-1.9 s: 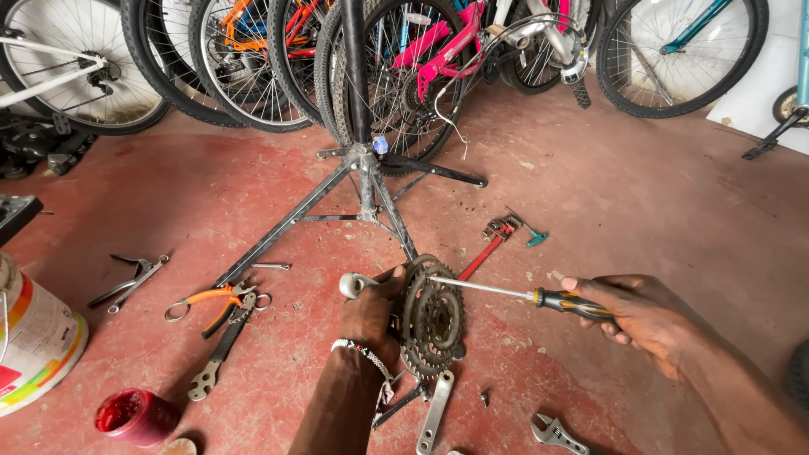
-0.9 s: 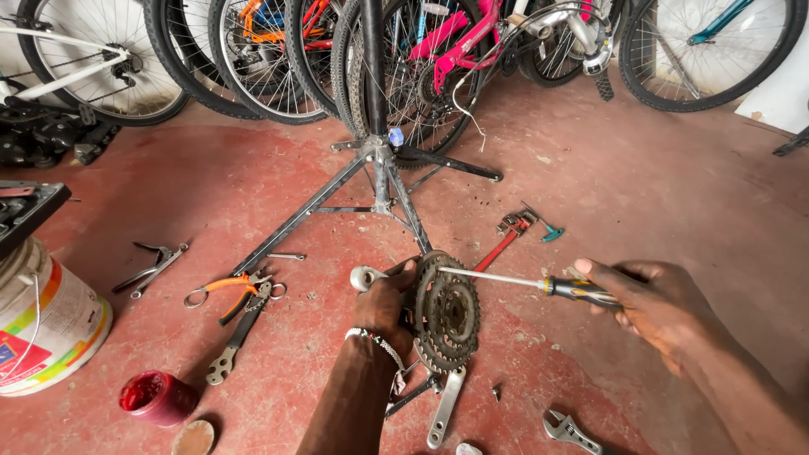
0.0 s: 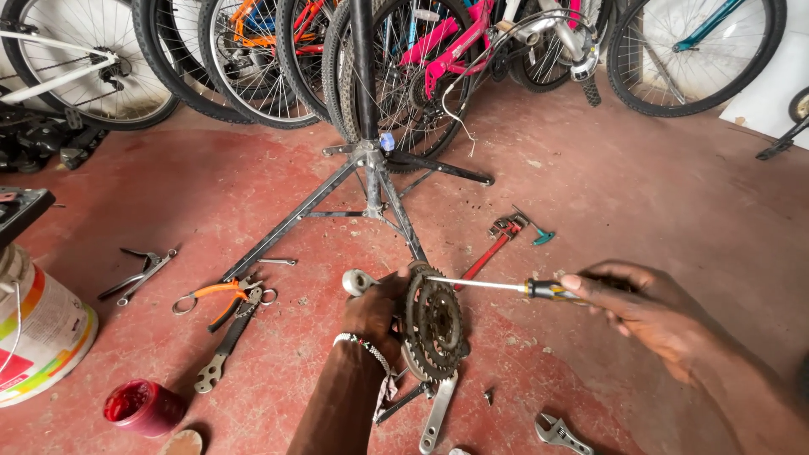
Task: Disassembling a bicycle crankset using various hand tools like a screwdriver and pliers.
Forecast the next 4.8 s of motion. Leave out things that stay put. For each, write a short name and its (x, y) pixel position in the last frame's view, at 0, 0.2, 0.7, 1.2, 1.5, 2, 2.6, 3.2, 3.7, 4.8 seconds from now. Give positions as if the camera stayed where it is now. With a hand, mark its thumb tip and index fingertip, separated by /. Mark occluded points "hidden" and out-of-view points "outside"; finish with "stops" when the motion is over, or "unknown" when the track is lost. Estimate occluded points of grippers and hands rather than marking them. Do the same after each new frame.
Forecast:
triple chainring crankset: (432, 324) (436, 320) (436, 323) (475, 319) (481, 309) (486, 310) (487, 333) (485, 338) (484, 342) (488, 344)
black and yellow screwdriver: (533, 288) (540, 287) (554, 303) (539, 286) (543, 270) (552, 268) (550, 261) (498, 249) (497, 251) (533, 264)
left hand: (399, 273)/(405, 277) (405, 276)/(410, 271) (403, 280)/(411, 276) (420, 271)/(439, 270) (439, 267)/(459, 266) (434, 263)/(449, 245) (419, 272)/(457, 272) (424, 258)/(463, 269) (430, 259)/(465, 273) (421, 290)/(449, 287)
right hand: (576, 286)/(566, 295) (582, 310)/(575, 280) (578, 316)/(572, 328) (527, 296)/(524, 314) (517, 277)/(501, 284) (538, 270)/(519, 278) (528, 290)/(536, 301) (487, 289)/(490, 288) (485, 290)/(487, 290) (521, 288)/(515, 283)

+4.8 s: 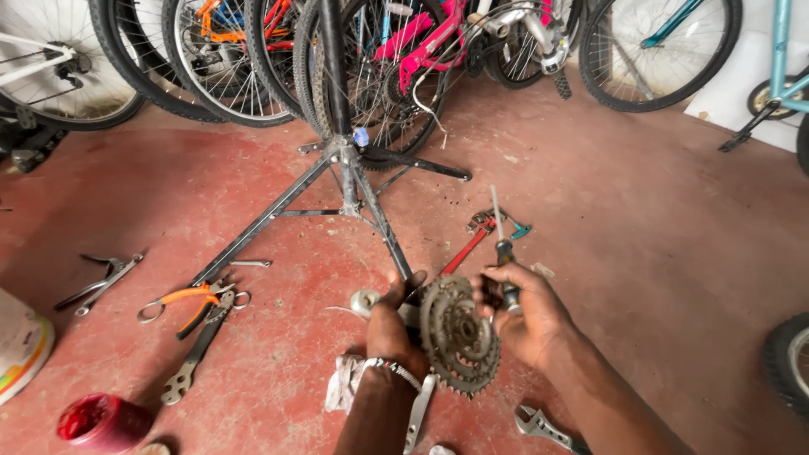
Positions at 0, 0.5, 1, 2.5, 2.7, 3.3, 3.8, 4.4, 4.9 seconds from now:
triple chainring crankset: (459, 334) (450, 366) (434, 380) (485, 411) (500, 418) (479, 413) stops
black and yellow screwdriver: (504, 252) (485, 307) (472, 343) (489, 358) (505, 369) (453, 341) (375, 351) (372, 349) (341, 388)
stained white rag: (343, 383) (343, 383) (343, 383) (354, 368) (364, 391) (368, 437) outside (373, 452) (335, 403)
left hand: (392, 282)/(420, 278) (382, 331)/(413, 328) (393, 359)/(410, 359) (377, 394)/(364, 369) (372, 413)/(363, 382) (376, 410)/(372, 406) (384, 417)/(388, 421) (363, 421)/(360, 429) (317, 386)/(316, 403)
right hand: (493, 276)/(487, 272) (487, 341)/(483, 362) (466, 351)/(461, 357) (521, 400)/(511, 390) (515, 389)/(521, 396) (450, 360)/(452, 363) (371, 361)/(367, 363) (372, 362)/(366, 362) (347, 408)/(350, 407)

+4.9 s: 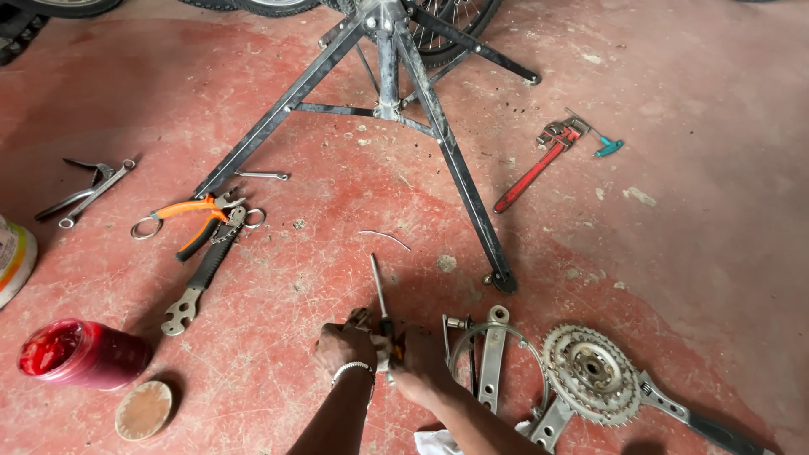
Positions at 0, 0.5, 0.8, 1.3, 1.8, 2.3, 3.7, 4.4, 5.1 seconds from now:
triple chainring crankset: (590, 373) (590, 373) (590, 373) (590, 373) (590, 373) (615, 366) hidden hidden hidden
black and yellow screwdriver: (386, 326) (386, 304) stops
stained white rag: (374, 341) (352, 345) (365, 337) (355, 328) (399, 290) (634, 351) outside outside outside
left hand: (352, 321)/(352, 342) (400, 328)/(391, 317) (452, 356)/(432, 355) (410, 344)/(394, 335) (442, 253)/(428, 269) (558, 339)/(535, 332) unknown
right hand: (392, 350)/(395, 348) (502, 318)/(504, 325) (516, 341)/(518, 337) (528, 314)/(526, 317) (543, 276)/(528, 305) (624, 309)/(626, 310) outside outside outside

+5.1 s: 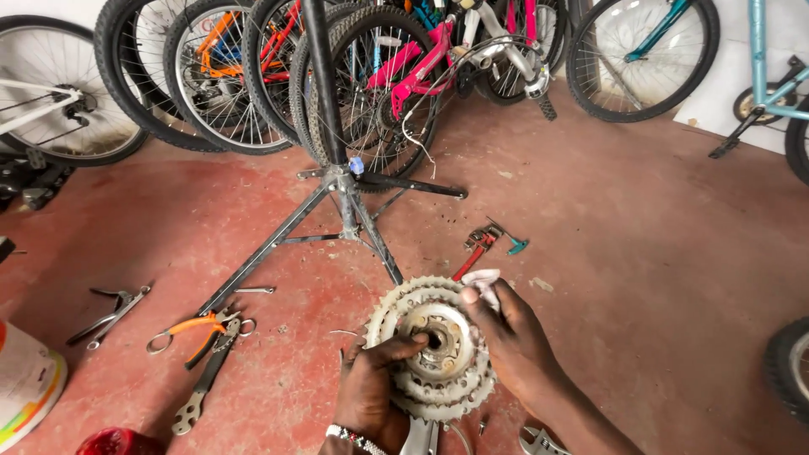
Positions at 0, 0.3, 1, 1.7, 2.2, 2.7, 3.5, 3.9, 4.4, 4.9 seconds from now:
triple chainring crankset: (430, 346) (415, 336) (421, 315) (409, 332) (412, 336) (393, 351) (305, 415) (284, 418) outside outside
black and yellow screwdriver: (348, 395) (348, 395) (348, 395) (348, 395) (348, 395) (348, 395) (348, 395) (330, 401) (285, 419) outside
stained white rag: (482, 286) (491, 292) (440, 308) (436, 328) (482, 315) (456, 348) (369, 450) outside outside outside
left hand: (417, 344)/(413, 321) (408, 336)/(412, 324) (406, 308)/(417, 311) (384, 307)/(396, 304) (378, 313)/(398, 308) (390, 351)/(395, 335) (312, 420)/(309, 423) (286, 425)/(292, 419) outside outside
right hand: (474, 295)/(467, 312) (491, 291)/(486, 290) (454, 337)/(434, 312) (462, 353)/(432, 328) (468, 318)/(478, 307) (459, 325)/(446, 328) (356, 414)/(366, 427) (335, 444)/(337, 439) outside/(281, 440) outside

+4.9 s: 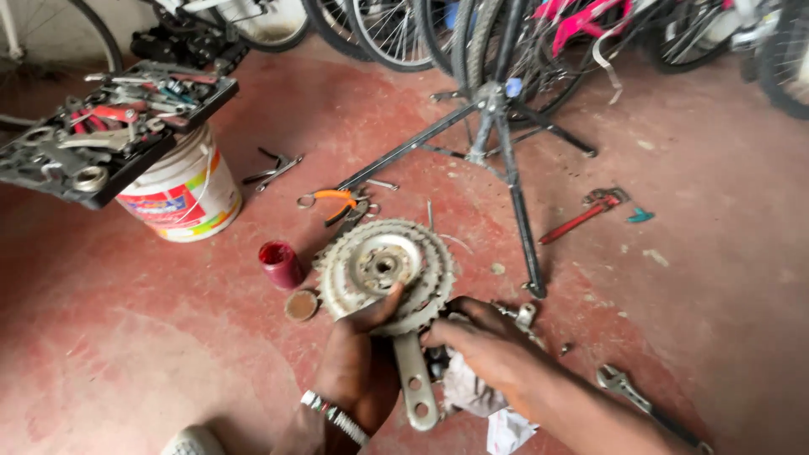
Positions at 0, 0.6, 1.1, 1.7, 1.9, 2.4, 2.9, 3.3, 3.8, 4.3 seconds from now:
triple chainring crankset: (386, 274) (387, 244) (336, 237) (400, 252) (406, 256) (430, 250) (377, 246) (386, 241) (336, 221) (340, 221)
black and yellow screwdriver: (436, 348) (429, 311) (438, 334) (482, 272) (471, 261) (522, 251) (566, 242) (489, 270) (474, 244) (506, 218)
stained white rag: (470, 385) (473, 352) (492, 347) (492, 326) (465, 323) (475, 321) (560, 266) (492, 299) (514, 279) (538, 244)
detachable metal screwdriver shaft: hidden hidden hidden (401, 330) (401, 329) (413, 332) (519, 244) (412, 254) (368, 229) (376, 234)
left hand: (402, 291)/(407, 265) (411, 267)/(409, 260) (365, 250)/(341, 245) (411, 274)/(417, 262) (418, 271)/(431, 264) (436, 270)/(452, 261) (400, 266)/(400, 261) (376, 223)/(401, 252) (317, 218)/(340, 226) (329, 220)/(347, 228)
right hand: (439, 333)/(428, 331) (432, 322)/(422, 325) (496, 384)/(468, 359) (472, 286)/(466, 299) (460, 281)/(435, 280) (471, 276)/(445, 274) (569, 231)/(561, 229) (491, 247)/(479, 251) (490, 256)/(484, 248) (542, 195)/(530, 212)

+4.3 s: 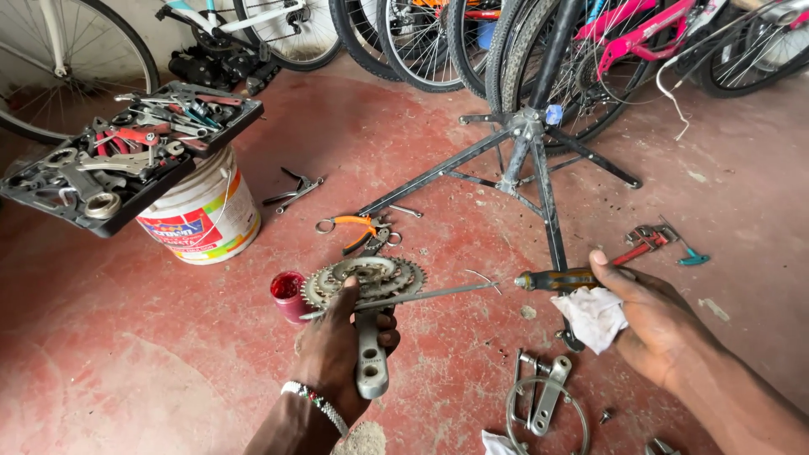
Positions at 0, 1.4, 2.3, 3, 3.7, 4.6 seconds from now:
triple chainring crankset: (363, 283) (381, 295) (414, 296) (425, 298) (443, 309) (384, 284)
black and yellow screwdriver: (551, 281) (527, 298) (522, 284) (404, 335) (430, 343) (476, 307)
stained white rag: (592, 317) (583, 326) (577, 340) (502, 368) (490, 301) (544, 361)
detachable metal screwdriver shaft: (402, 300) (417, 313) hidden hidden hidden hidden
left hand: (351, 282)/(370, 291) (369, 295)/(389, 303) (430, 308)/(438, 312) (422, 322)/(444, 330) (459, 315)/(459, 337) (367, 291)/(390, 289)
right hand: (597, 260)/(582, 278) (588, 272)/(569, 287) (564, 268)/(545, 284) (468, 304)/(465, 294) (497, 292)/(472, 272) (491, 330)/(481, 325)

